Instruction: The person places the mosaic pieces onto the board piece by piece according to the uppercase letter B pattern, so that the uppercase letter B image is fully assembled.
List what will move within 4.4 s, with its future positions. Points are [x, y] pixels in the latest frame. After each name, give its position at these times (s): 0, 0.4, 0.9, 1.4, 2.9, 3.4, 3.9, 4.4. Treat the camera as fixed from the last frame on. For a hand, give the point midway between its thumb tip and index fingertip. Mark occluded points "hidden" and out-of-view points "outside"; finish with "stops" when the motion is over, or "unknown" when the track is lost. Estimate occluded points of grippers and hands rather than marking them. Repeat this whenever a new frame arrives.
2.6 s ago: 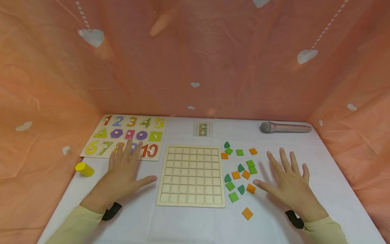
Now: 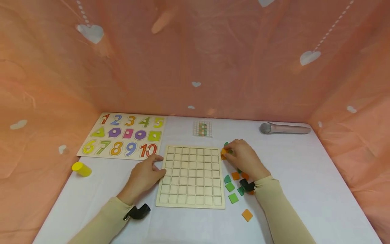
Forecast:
orange square tile: [224, 152] [191, 155] [185, 156] stops
light green square tile: [239, 153] [239, 153] [239, 153] [239, 153] [239, 153] [239, 153] [240, 153] [222, 153]
right hand: [221, 152] [188, 156] [181, 156] [182, 159] [237, 152] [238, 153] [238, 154] [219, 154]

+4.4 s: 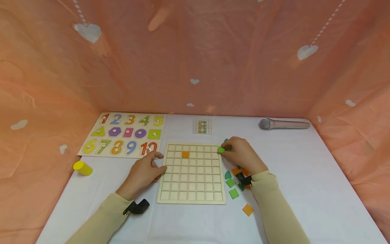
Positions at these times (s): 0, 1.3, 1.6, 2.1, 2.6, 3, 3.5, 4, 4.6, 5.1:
light green square tile: [221, 150] [192, 155] stops
right hand: [219, 151] [191, 154] [191, 155] [217, 150] [238, 160] [239, 163] [237, 165] [238, 165] [238, 164] [234, 164]

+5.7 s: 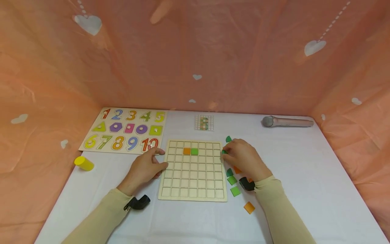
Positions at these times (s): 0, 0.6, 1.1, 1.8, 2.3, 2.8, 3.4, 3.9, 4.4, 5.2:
dark green quarter-circle tile: [224, 152] [202, 150] stops
orange square tile: [248, 169] [248, 169] [248, 169] [248, 169] hidden hidden [248, 169] [239, 164] [210, 157] [202, 159]
right hand: [221, 155] [197, 152] [198, 152] [199, 152] [210, 152] [236, 165] [247, 172] [238, 167] [209, 159] [201, 159]

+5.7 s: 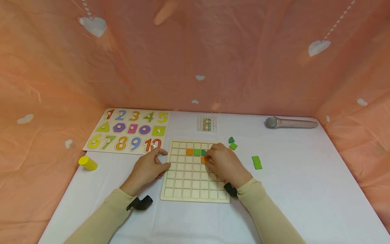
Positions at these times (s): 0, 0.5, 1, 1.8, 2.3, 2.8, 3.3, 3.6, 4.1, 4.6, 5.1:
dark green quarter-circle tile: [246, 185] [246, 185] [246, 185] [246, 185] [246, 183] [237, 176] [212, 166] [205, 166] stops
right hand: [204, 161] [216, 156] [238, 166] [247, 183] [243, 185] [235, 178] [209, 168] [202, 168] stops

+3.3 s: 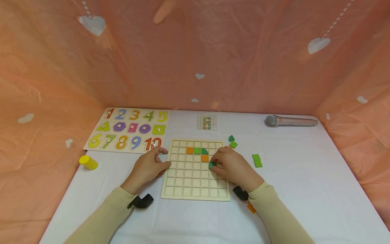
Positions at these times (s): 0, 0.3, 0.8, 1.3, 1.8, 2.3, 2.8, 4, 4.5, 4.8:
dark green quarter-circle tile: [212, 165] [206, 165] stops
right hand: [209, 167] [203, 167] [202, 167] [203, 166] [204, 165] [204, 164] [220, 151] [235, 146] [235, 145] [227, 147]

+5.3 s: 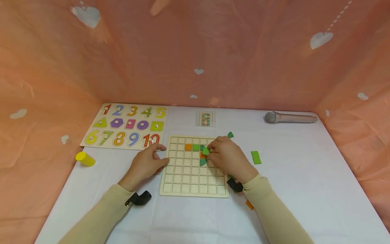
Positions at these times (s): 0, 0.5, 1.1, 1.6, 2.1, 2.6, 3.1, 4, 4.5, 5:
light green square tile: [206, 151] [194, 162] stops
light green square tile: [255, 154] [255, 154] [255, 154] [255, 154] [255, 154] [255, 154] [255, 154] [248, 154] [221, 151] [192, 154]
right hand: [207, 153] [195, 163] [195, 164] [195, 164] [205, 160] [245, 154] [253, 157] [246, 157] [220, 153] [191, 156]

